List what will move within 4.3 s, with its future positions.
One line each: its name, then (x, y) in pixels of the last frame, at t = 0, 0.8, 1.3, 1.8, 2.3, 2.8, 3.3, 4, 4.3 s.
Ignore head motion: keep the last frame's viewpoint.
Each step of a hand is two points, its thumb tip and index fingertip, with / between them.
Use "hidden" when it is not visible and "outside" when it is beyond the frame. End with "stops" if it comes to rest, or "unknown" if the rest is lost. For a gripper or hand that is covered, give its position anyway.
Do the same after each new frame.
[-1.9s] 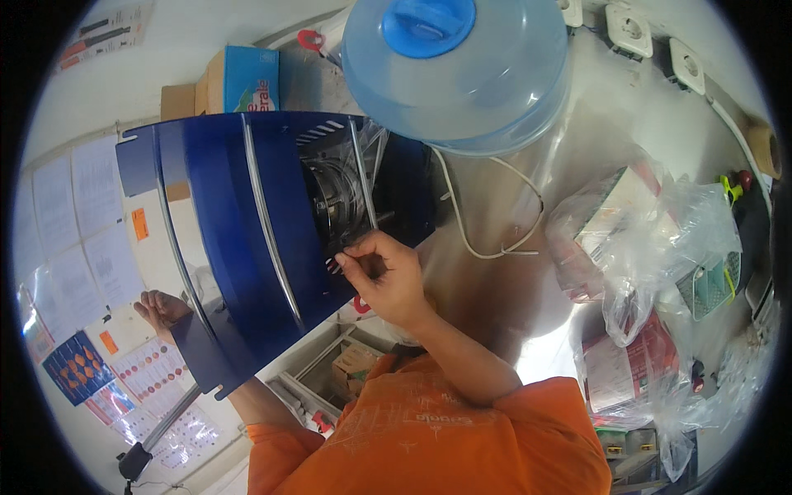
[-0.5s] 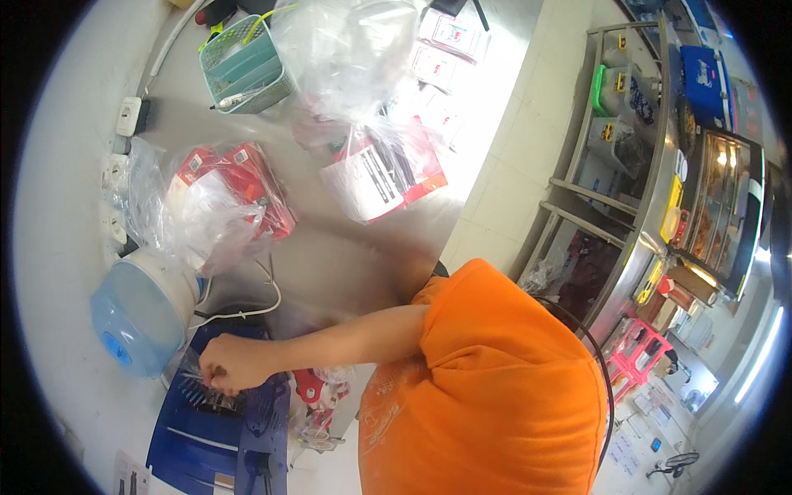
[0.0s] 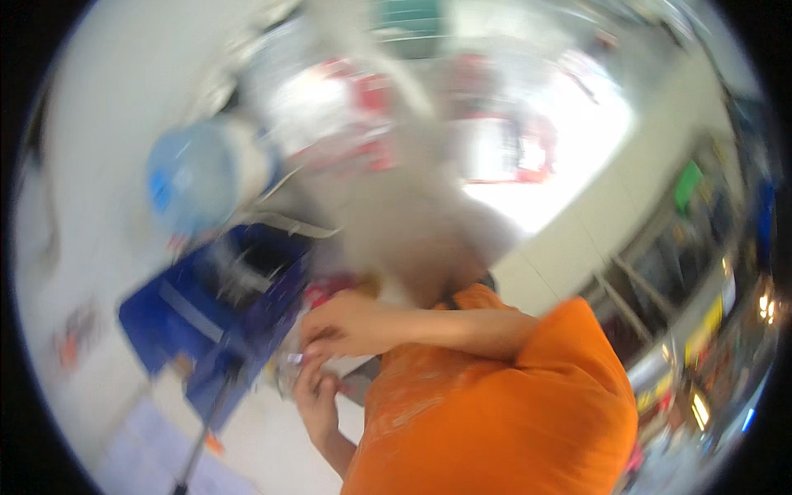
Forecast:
small metal screw: hidden hidden (223, 292) (214, 288) (206, 285) (198, 281) (198, 288) (197, 283) (200, 281)
left hand: (330, 376)/(329, 359) (177, 362)/(192, 367) (183, 380)/(198, 377) (186, 376)/(199, 381) (185, 366)/(197, 371) (184, 356)/(200, 351) stops
right hand: (314, 348)/(311, 338) (211, 290)/(203, 277) (226, 293)/(228, 286) (202, 306)/(203, 296) (202, 316)/(206, 307) (200, 283)/(203, 279) (200, 285)/(202, 284) (200, 283)/(199, 277) (204, 280)/(202, 275)

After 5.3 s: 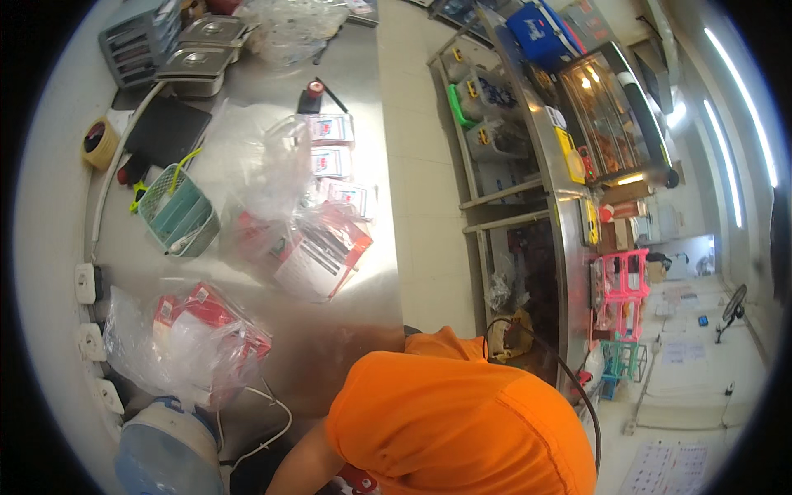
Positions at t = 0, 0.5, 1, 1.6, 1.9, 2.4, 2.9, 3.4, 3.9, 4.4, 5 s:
left hand: (241, 491)/outside outside outside outside outside outside outside outside (390, 481)/(372, 460) outside/(394, 486) outside
right hand: outside outside outside outside outside outside outside outside (411, 467)/(396, 470) (391, 481)/(384, 483) outside

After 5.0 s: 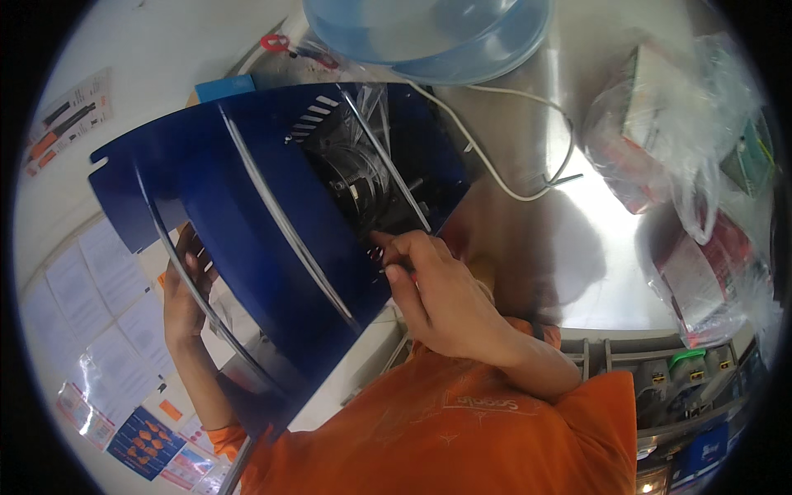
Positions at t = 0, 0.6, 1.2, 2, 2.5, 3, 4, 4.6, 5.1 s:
small metal screw: hidden (384, 279) (369, 272) (364, 253) (360, 254) (360, 257) hidden hidden hidden
left hand: (185, 252)/(204, 225) (210, 309)/(217, 256) (223, 303)/(219, 245) (216, 316)/(206, 259) unknown
right hand: (395, 271)/(396, 251) (396, 278)/(396, 253) (382, 272)/(381, 252) (379, 258)/(378, 246) (369, 258)/(371, 247) (369, 262)/(370, 250) (370, 265)/(380, 255) (387, 269)/(384, 256) (377, 258)/(379, 254)

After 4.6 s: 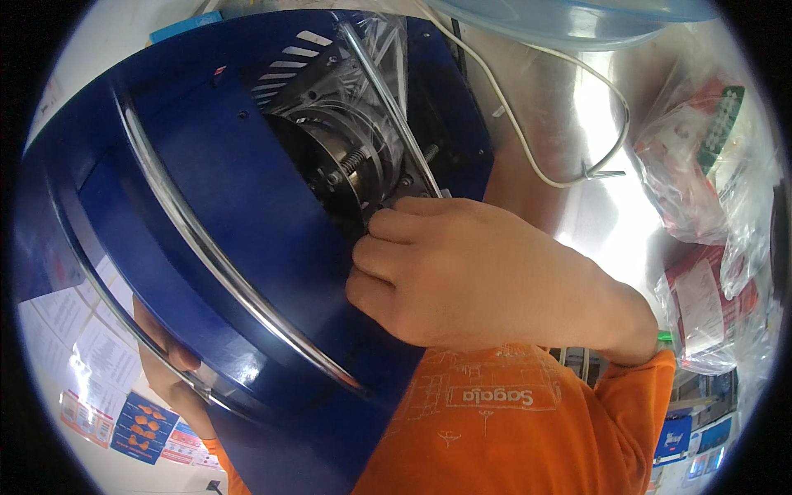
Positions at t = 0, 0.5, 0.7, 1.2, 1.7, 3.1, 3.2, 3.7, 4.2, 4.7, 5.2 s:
right hand: (397, 303)/(392, 284) (382, 286)/(384, 277) (381, 303)/(382, 292) (387, 304)/(382, 284) (368, 295)/(398, 273) (395, 311)/(396, 288) (389, 302)/(394, 284) (388, 290)/(399, 270) (394, 286)/(389, 269) (388, 301)/(381, 277) (389, 295)/(397, 273)

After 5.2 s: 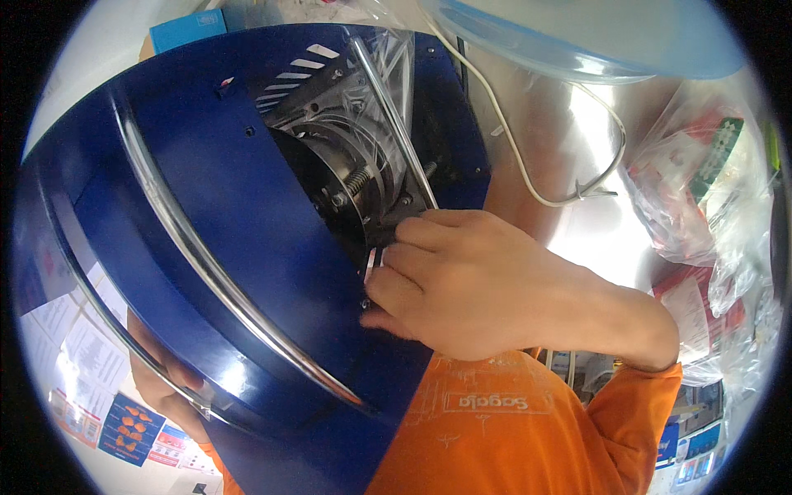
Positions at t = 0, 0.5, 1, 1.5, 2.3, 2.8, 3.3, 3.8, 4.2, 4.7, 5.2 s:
right hand: (387, 312)/(395, 291) (372, 115)/(368, 106) (368, 78)/(354, 66) (329, 98)/(341, 104) (335, 131)/(344, 108) (272, 128)/(268, 128) (266, 130)/(265, 128) (259, 140)/(271, 118) (275, 145)/(277, 134) (272, 166)/(279, 141) (276, 111)/(293, 107)

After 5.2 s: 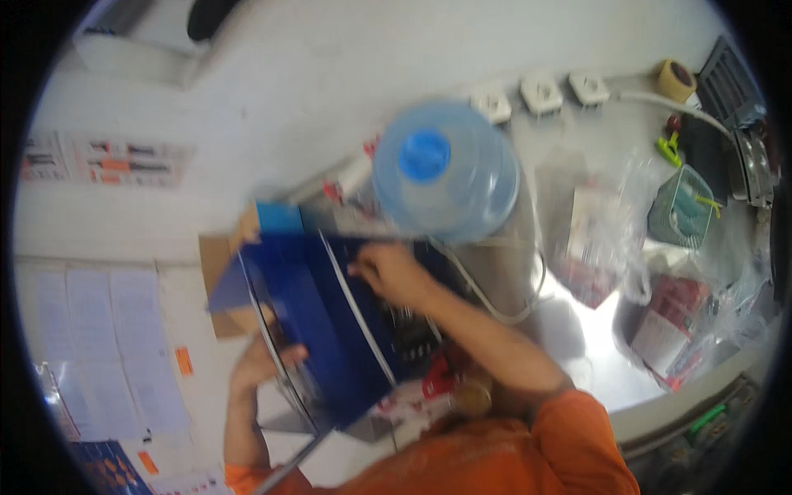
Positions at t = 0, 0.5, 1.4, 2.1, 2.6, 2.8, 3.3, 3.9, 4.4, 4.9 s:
yellow and black screwdriver: hidden hidden hidden hidden hidden hidden (250, 400) (302, 349) (304, 347) hidden
left hand: (305, 357)/(288, 327) (295, 364)/(283, 324) (290, 368)/(273, 327) (288, 365)/(273, 322) (293, 331)/(283, 316) (300, 328)/(291, 329) (249, 334)/(254, 310) (296, 361)/(293, 358) (296, 359)/(292, 352) (355, 444)/(362, 430)
right hand: (353, 270)/(359, 270) (351, 268)/(359, 267) (352, 276)/(351, 266) (358, 273)/(351, 267) (345, 255)/(354, 253) (360, 252)/(365, 244) (430, 207)/(432, 191) (539, 388)/(548, 391) (495, 408)/(502, 413) (361, 453)/(340, 436)

